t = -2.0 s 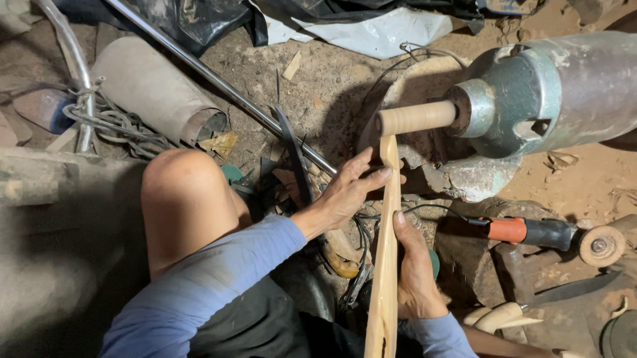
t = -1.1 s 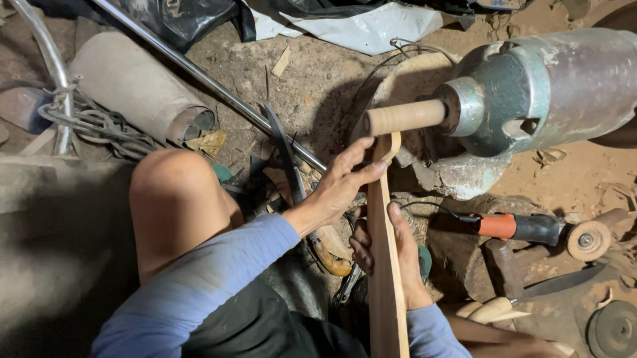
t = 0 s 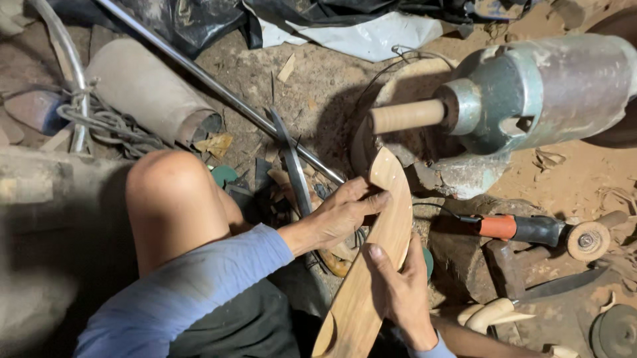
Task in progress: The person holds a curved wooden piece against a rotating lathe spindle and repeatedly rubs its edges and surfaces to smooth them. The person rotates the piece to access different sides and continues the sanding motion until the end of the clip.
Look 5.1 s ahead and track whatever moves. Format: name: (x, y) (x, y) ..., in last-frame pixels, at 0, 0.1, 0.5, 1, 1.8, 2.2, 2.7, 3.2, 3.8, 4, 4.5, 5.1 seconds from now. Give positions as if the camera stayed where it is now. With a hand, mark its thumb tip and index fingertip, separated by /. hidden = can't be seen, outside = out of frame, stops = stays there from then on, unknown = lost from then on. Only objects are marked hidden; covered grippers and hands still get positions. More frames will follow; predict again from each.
curved wooden knife sheath: (366, 278) (367, 279) (365, 263) (361, 228) (354, 266) (366, 227) (364, 187) (361, 219) (359, 253) (355, 253) (357, 240) (370, 196)
left hand: (388, 196)/(397, 184) (387, 196)/(391, 169) (382, 180)/(365, 150) (377, 143)/(375, 129) (382, 183)/(373, 148) (370, 148)/(366, 119) (351, 96)/(339, 72) (355, 144)/(336, 113) (360, 200)/(337, 155) (363, 203)/(359, 157) (349, 146)/(343, 137) (357, 107)/(365, 107)
right hand: (376, 250)/(389, 226) (374, 248)/(390, 224) (370, 233)/(385, 219) (364, 189)/(381, 186) (357, 246)/(383, 212) (358, 221)/(373, 189) (355, 163)/(362, 134) (351, 213)/(365, 177) (344, 266)/(366, 252) (341, 264)/(365, 251) (343, 256)/(361, 225) (359, 193)/(371, 171)

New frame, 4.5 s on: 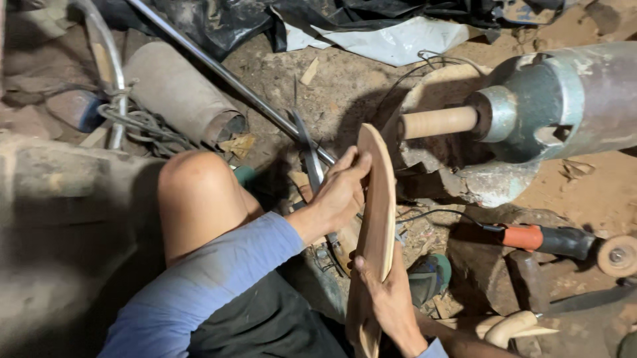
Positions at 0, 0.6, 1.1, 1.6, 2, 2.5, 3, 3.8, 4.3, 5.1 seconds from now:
curved wooden knife sheath: (374, 249) (388, 205) (385, 211) (381, 253) (367, 193) (345, 137) (341, 130) (346, 134) (342, 144) (370, 105)
left hand: (368, 155)/(361, 145) (375, 116)/(383, 116) (382, 152)/(381, 141) (383, 189)/(376, 166) (352, 149)/(342, 139) (322, 112)/(326, 100) (316, 111)/(323, 97) (340, 136)/(326, 118) (335, 141)/(316, 133) (358, 111)/(351, 103)
right hand: (360, 265)/(379, 234) (377, 202)/(389, 180) (371, 223)/(386, 202) (363, 258)/(378, 237) (379, 228)/(377, 210) (395, 231)/(389, 206) (388, 232)/(387, 210) (385, 218)/(381, 214) (404, 208)/(379, 218) (417, 170)/(391, 171)

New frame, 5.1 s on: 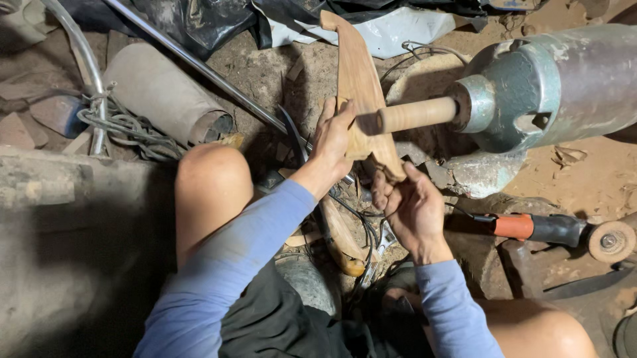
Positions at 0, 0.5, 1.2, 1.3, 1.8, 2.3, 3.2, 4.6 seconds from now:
curved wooden knife sheath: (361, 97) (360, 86) (367, 84) (365, 80) (370, 94) (368, 92) (381, 86) (355, 78)
left hand: (349, 104)/(343, 96) (349, 90)/(352, 86) (356, 91)/(359, 88) (355, 91)/(357, 91) (359, 100)/(363, 101) (346, 110)/(341, 106) (357, 99)/(369, 92) (352, 84)/(329, 86)
right hand: (412, 165)/(385, 167) (417, 141)/(393, 144) (424, 141)/(398, 141) (423, 139)/(397, 140) (426, 158)/(399, 161) (419, 174)/(390, 167) (429, 167)/(403, 164) (364, 182)/(363, 164)

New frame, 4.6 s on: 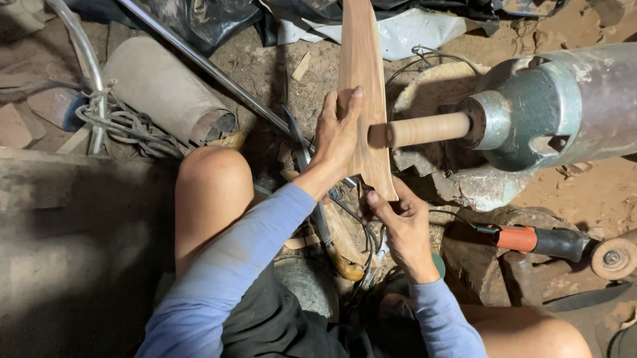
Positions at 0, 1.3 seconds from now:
left hand: (361, 94)/(336, 92) (356, 70)/(335, 80)
right hand: (368, 199)/(367, 179) (372, 187)/(374, 159)

